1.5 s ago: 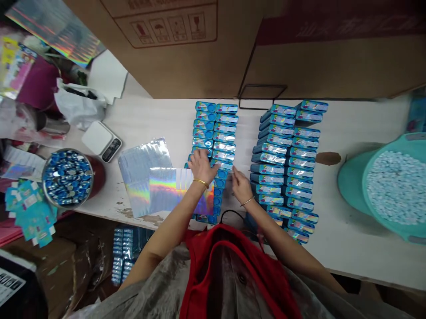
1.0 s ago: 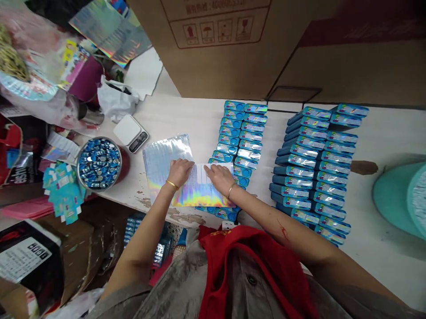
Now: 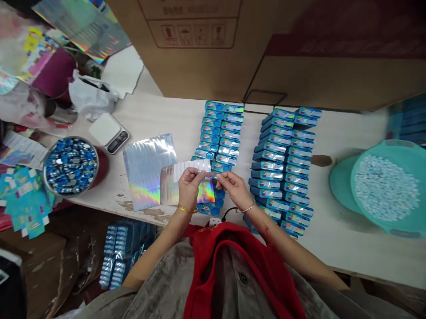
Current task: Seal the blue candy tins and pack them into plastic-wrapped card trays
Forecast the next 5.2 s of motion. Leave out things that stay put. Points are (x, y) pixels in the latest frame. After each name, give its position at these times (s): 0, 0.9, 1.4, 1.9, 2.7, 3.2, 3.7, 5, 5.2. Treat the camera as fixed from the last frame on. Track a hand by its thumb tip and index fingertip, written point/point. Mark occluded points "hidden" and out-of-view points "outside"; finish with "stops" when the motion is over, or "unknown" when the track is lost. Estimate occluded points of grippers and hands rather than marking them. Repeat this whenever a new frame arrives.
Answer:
holographic sticker sheet with white backing: (181, 183) (181, 183) (189, 187) (195, 199) (178, 196) (188, 190) (188, 190) (177, 186) (180, 193)
holographic seal sticker: (210, 175) (228, 165) hidden hidden hidden hidden hidden hidden hidden
holographic seal sticker: hidden hidden hidden hidden (172, 197) (228, 187) (225, 181) (220, 178) hidden
left hand: (206, 171)/(200, 174) (223, 162)/(212, 157) (177, 171)/(176, 165) (174, 187)/(178, 185) (164, 198)/(162, 201) (226, 183)/(219, 186) (217, 179)/(215, 183) (175, 166)/(173, 159) (169, 178)/(165, 177)
right hand: (218, 176)/(219, 182) (234, 169)/(235, 167) (206, 165)/(204, 162) (176, 183)/(183, 186) (178, 177)/(178, 171) (233, 185)/(235, 192) (229, 181)/(230, 187) (237, 179)/(237, 172) (215, 179)/(214, 173)

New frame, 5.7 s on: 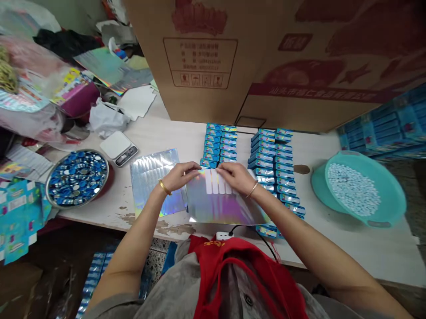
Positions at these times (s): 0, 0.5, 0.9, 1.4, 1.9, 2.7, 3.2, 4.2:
holographic sticker sheet with white backing: (223, 197) (232, 166) (225, 155) (231, 152) (231, 152) (229, 151) (228, 155) (224, 155)
holographic seal sticker: hidden hidden (210, 149) (231, 185) (227, 187) hidden hidden hidden
left hand: (201, 174)/(203, 172) (214, 145)/(216, 146) (214, 152)/(213, 153) (226, 183)/(222, 186) (221, 186)/(220, 187) (209, 154)/(207, 153) (207, 141)/(210, 142) (207, 154)/(206, 156)
right hand: (215, 170)/(216, 176) (220, 140)/(226, 147) (217, 135)/(218, 138) (238, 184)/(236, 191) (233, 186)/(235, 192) (235, 163)/(230, 158) (216, 147)/(214, 142) (212, 147)/(209, 142)

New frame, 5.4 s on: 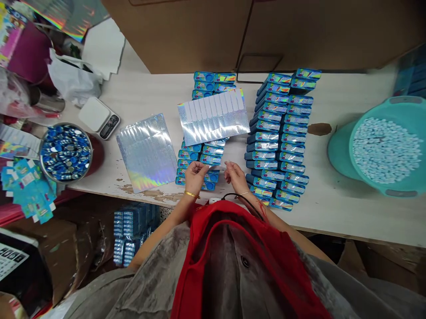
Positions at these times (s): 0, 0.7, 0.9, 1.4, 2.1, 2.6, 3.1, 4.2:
holographic seal sticker: hidden hidden hidden hidden hidden (183, 125) (214, 183) (210, 178)
left hand: (210, 165)/(205, 168) (209, 166)/(205, 169) (207, 168)/(206, 170) (208, 167)/(195, 160) (177, 108)/(181, 110) (182, 130)/(181, 133) (210, 180)/(204, 183) (202, 170)/(191, 164)
right hand: (228, 163)/(224, 167) (222, 168)/(224, 175) (223, 169)/(224, 175) (220, 170)/(223, 170) (189, 112)/(187, 108) (190, 110)/(189, 105) (222, 184)/(224, 189) (216, 182)/(212, 171)

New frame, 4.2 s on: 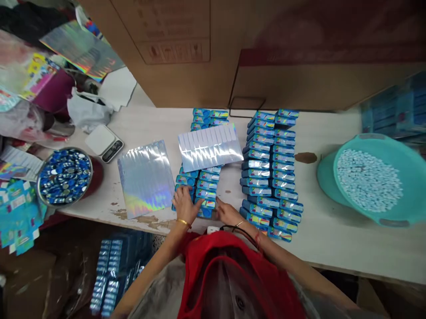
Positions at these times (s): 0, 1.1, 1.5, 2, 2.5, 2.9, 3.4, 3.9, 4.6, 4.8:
holographic sticker sheet with white backing: (210, 147) (223, 176) (204, 210) (201, 244) (188, 191) (196, 170) (195, 157) (199, 155) (202, 153) (202, 153)
holographic seal sticker: hidden hidden hidden hidden hidden hidden hidden (225, 119) (216, 215) (214, 220)
left hand: (201, 196)/(191, 189) (177, 181)/(172, 182) (203, 230)/(192, 232) (198, 207)/(186, 212) (157, 145)/(152, 152) (164, 130)/(162, 137) (217, 123)/(219, 122) (221, 128)/(220, 130) (210, 209)/(203, 212) (205, 214)/(202, 217)
right hand: (216, 208)/(211, 197) (270, 176)/(269, 161) (234, 249)/(240, 186) (194, 217)/(204, 221) (232, 167)/(243, 174) (229, 124)/(232, 136) (221, 116)/(223, 126) (222, 118)/(223, 124) (222, 216)/(224, 222) (220, 220)/(222, 225)

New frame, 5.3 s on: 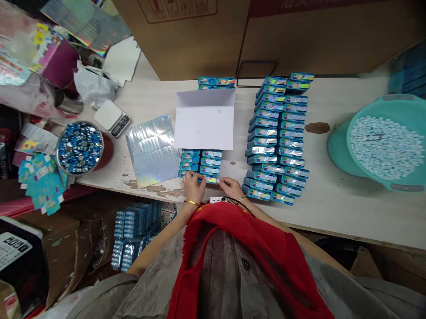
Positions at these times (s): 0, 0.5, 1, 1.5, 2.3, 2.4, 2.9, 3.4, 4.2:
holographic sticker sheet with white backing: (204, 120) (204, 120) (198, 124) (175, 163) (140, 146) stops
bunch of blue candy tins: (226, 83) (226, 83) (226, 83) (226, 83) (219, 96) (222, 98) (240, 101) stops
bunch of blue candy tins: (219, 116) (219, 116) (219, 116) (219, 116) (213, 124) (216, 125) (237, 130) (239, 138) (241, 140)
bunch of blue candy tins: (210, 168) (210, 168) (210, 168) (210, 168) (210, 168) (210, 168) (210, 168) (209, 167) (234, 172)
left hand: (204, 178)/(202, 180) (203, 179)/(193, 174) (174, 125)/(166, 120) (154, 167)/(148, 168) (229, 136)/(217, 114) (232, 135)/(218, 114) (263, 137)/(246, 116) (211, 187)/(215, 157) (243, 187)/(247, 161)
right hand: (218, 181)/(219, 187) (211, 190)/(208, 187) (221, 132)/(227, 140) (212, 171)/(218, 176) (213, 88)/(215, 78) (217, 89)/(219, 79) (234, 91)/(235, 80) (229, 109)/(231, 93) (230, 141)/(226, 133)

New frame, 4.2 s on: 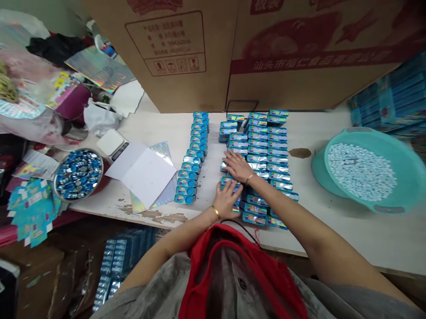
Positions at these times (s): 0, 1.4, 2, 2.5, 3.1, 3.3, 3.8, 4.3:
holographic sticker sheet with white backing: (143, 173) (139, 178) (159, 176) (182, 164) (182, 156) (184, 160) stops
holographic seal sticker: hidden hidden hidden hidden (196, 115) (204, 124) (201, 126) (177, 88)
holographic seal sticker: hidden hidden hidden hidden hidden hidden (193, 140) (189, 114)
left hand: (240, 213)/(242, 187) (128, 168)/(130, 166) (162, 149)/(168, 148) (198, 138)/(200, 140) (193, 130)/(196, 117) (192, 135)/(200, 127) (191, 141)/(198, 128) (184, 110)/(175, 95)
right hand: (225, 168)/(221, 160) (153, 183)/(155, 174) (179, 140)/(186, 146) (201, 133)/(203, 141) (203, 132)/(204, 139) (201, 129)/(202, 138) (201, 130)/(202, 139) (199, 131)/(201, 132)

